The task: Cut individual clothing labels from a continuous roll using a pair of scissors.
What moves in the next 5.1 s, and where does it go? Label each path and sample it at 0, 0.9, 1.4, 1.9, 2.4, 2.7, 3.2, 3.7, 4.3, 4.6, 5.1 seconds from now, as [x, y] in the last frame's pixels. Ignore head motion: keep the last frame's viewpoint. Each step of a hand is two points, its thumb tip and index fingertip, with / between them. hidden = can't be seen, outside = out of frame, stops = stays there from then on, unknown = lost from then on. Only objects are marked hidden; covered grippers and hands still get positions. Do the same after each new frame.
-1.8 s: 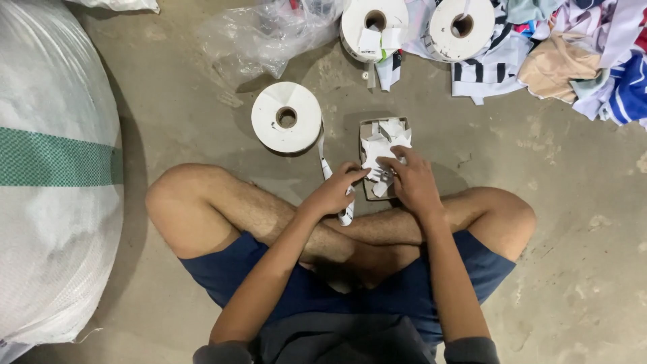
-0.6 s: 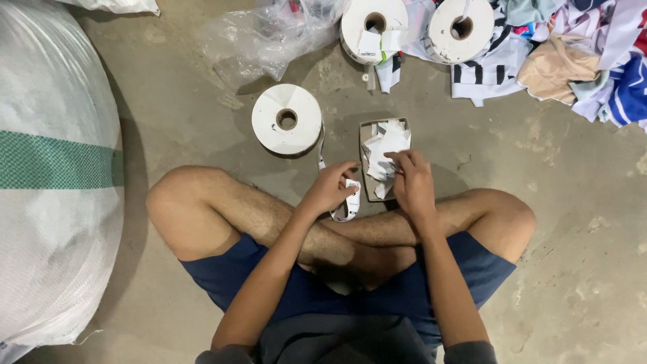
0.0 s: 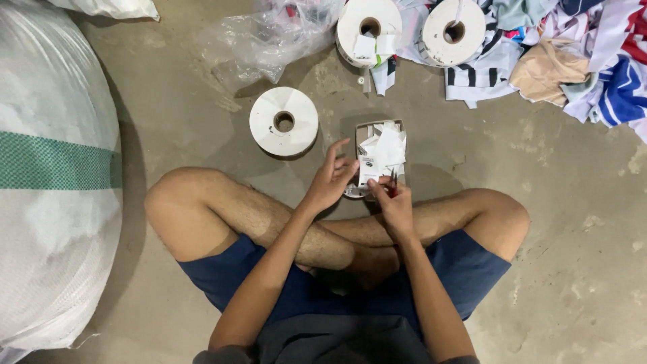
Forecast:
white label roll: [283, 121] [283, 121] [283, 124] [292, 126] [314, 134] [321, 125] [319, 127] [320, 128] [322, 121] [323, 113] [319, 112]
red thread snips: [393, 183] [427, 182] [410, 187] [427, 185] [387, 190] [379, 192] [390, 172] stops
printed white label strip: [366, 177] [380, 174] [360, 193] [369, 190] [348, 202] [343, 203] [340, 200] [329, 204] [340, 202] [327, 206] [333, 208]
left hand: [356, 163]/[347, 139] [350, 189]/[350, 173] [326, 141]/[307, 123] [321, 142]/[303, 113] [295, 169]/[327, 133] [300, 155]/[325, 131] [312, 158]/[286, 138] [313, 155]/[292, 154] [344, 184]/[335, 178] [331, 194]/[326, 203] [353, 220]/[340, 214]
right hand: [367, 180]/[372, 184] [406, 171]/[408, 175] [384, 183]/[392, 191] [400, 176]/[407, 185] [364, 187]/[373, 194] [360, 186]/[366, 186] [387, 180]/[397, 163] [323, 144]/[336, 122] [298, 147]/[304, 122] [285, 124]/[308, 108] [294, 137]/[305, 117]

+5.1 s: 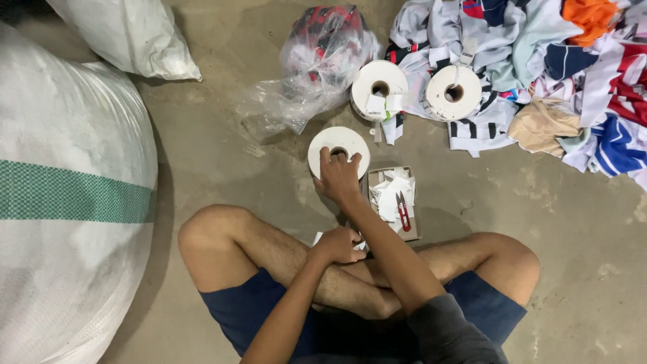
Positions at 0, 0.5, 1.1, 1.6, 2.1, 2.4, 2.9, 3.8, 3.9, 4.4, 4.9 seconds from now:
printed white label strip: [349, 245] [350, 254] [348, 247] [351, 243] [366, 222] [367, 219] [370, 219] [387, 220] [388, 221] [386, 221] [377, 207]
left hand: [368, 256]/[356, 251] [372, 252]/[347, 254] [352, 222]/[344, 229] [331, 215]/[325, 198] [377, 236]/[355, 215] [379, 230]/[359, 211] [372, 222]/[374, 197] [385, 225]/[381, 222] [383, 233]/[379, 230] [385, 230]/[383, 213] [380, 211]/[380, 194]
right hand: [315, 178]/[326, 160] [310, 174]/[329, 153] [309, 167]/[320, 148] [345, 182]/[357, 179] [383, 228]/[390, 230] [382, 227]/[386, 228] [378, 217]/[378, 215] [404, 204]/[399, 210] [403, 203]/[398, 210] [395, 206]/[392, 212] [383, 214]/[381, 215]

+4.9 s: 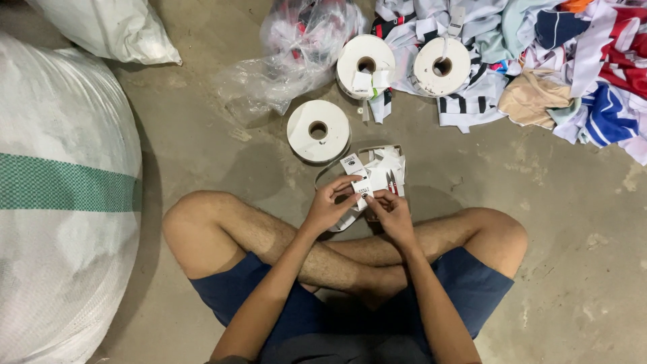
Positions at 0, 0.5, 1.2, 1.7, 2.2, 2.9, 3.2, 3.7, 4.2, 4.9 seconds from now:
red thread snips: [392, 184] [392, 184] [392, 188] [412, 189] [384, 204] [394, 198] [397, 198] [385, 207] [382, 208] [396, 196]
printed white label strip: [361, 190] [352, 193] [350, 191] [348, 191] [358, 199] [361, 203] [365, 203] [361, 203] [359, 206] [368, 209]
left hand: [362, 194]/[362, 176] [353, 190]/[358, 170] [355, 189]/[360, 166] [352, 188]/[344, 174] [364, 203]/[368, 177] [367, 208]/[374, 180] [368, 212]/[374, 186] [355, 189]/[345, 156] [352, 184]/[351, 170] [369, 206]/[369, 176]
right hand: [367, 197]/[367, 198] [385, 190]/[387, 190] [390, 195]/[397, 190] [408, 196]/[410, 194] [380, 200]/[370, 203] [375, 203]/[373, 200] [373, 203]/[375, 203] [369, 215]/[371, 219] [367, 220]/[366, 220] [378, 202]/[380, 204]

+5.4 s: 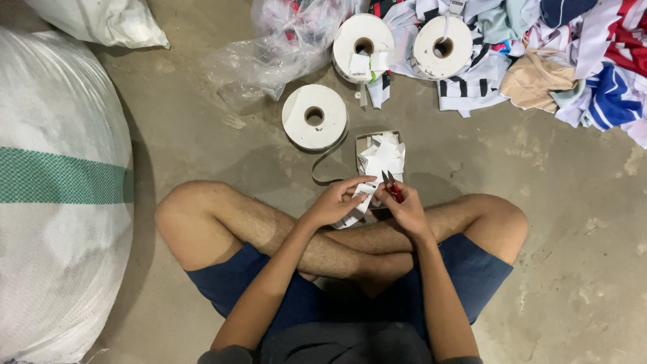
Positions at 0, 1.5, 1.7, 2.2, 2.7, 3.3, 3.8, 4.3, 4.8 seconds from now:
red thread snips: [393, 187] [382, 192] [384, 193] [388, 196] [389, 193] [396, 205] stops
printed white label strip: [362, 198] [353, 194] [354, 194] [360, 191] [365, 195] [358, 206] [360, 211] [362, 214] [363, 216]
left hand: [365, 195]/[378, 174] [359, 187]/[367, 164] [361, 192]/[365, 165] [359, 194]/[362, 165] [366, 200]/[374, 180] [362, 207]/[376, 181] [362, 214]/[380, 189] [362, 214]/[381, 192] [360, 216]/[378, 197]
right hand: [372, 190]/[373, 191] [377, 185]/[371, 187] [378, 189]/[373, 187] [377, 190]/[374, 193] [368, 197]/[369, 197] [387, 200]/[378, 203] [381, 208]/[375, 204] stops

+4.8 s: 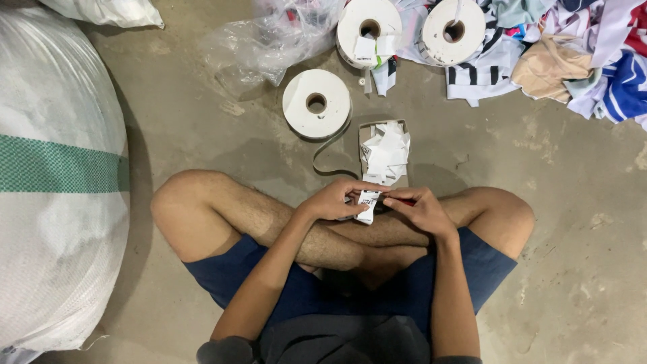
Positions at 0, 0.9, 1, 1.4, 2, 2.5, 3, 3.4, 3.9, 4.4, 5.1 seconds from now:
red thread snips: [398, 200] [398, 201] [398, 201] [399, 200] [398, 201] [397, 201] [397, 202] [397, 202] [398, 203] [418, 179] [414, 193]
printed white label strip: [368, 206] [370, 207] [369, 207] [370, 207] [372, 207] [372, 207] [373, 208] [374, 208] [375, 209] [349, 205] [352, 209]
single white clothing label: hidden hidden hidden hidden hidden hidden hidden hidden hidden [356, 154] [371, 179]
left hand: [364, 207]/[384, 187] [367, 208]/[387, 189] [366, 208]/[386, 189] [368, 207]/[388, 187] [371, 209]/[392, 187] [373, 210]/[393, 186] [374, 210]/[396, 185] [375, 210]/[396, 185] [375, 212]/[396, 185] [362, 167]/[372, 155] [358, 174]/[367, 167]
right hand: [384, 202]/[378, 197] [383, 204]/[377, 202] [384, 204]/[378, 202] [383, 202]/[377, 199] [382, 204]/[376, 201] [382, 204]/[377, 200] [380, 205]/[374, 201] [382, 208]/[377, 203] [381, 207]/[376, 203] [412, 184]/[409, 194] [375, 195]/[408, 207]

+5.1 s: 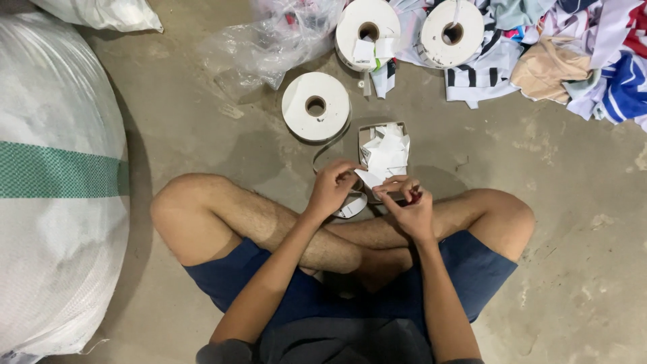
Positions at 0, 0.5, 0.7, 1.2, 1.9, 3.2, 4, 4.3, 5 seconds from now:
red thread snips: [413, 192] [402, 199] [392, 206] [410, 184] [392, 203] [424, 175] [417, 170] [415, 158] [390, 182]
printed white label strip: [352, 206] [352, 206] [352, 206] [352, 206] [352, 206] [352, 206] [352, 206] [352, 201] [353, 189]
single white clothing label: [370, 178] [362, 180] [368, 185] [371, 188] [359, 172] [371, 172] [385, 177] [383, 165] [382, 160]
left hand: [357, 173]/[366, 166] [363, 174]/[355, 169] [367, 177]/[369, 155] [369, 187]/[368, 160] [362, 175]/[374, 163] [358, 162]/[355, 161] [375, 195]/[379, 192] [373, 190]/[374, 184] [358, 180]/[356, 180]
right hand: [374, 194]/[407, 206] [387, 181]/[400, 205] [379, 189]/[391, 211] [378, 179]/[402, 194] [364, 194]/[392, 212] [386, 174]/[412, 188] [387, 174]/[406, 180] [387, 165]/[409, 172] [367, 187]/[388, 193]

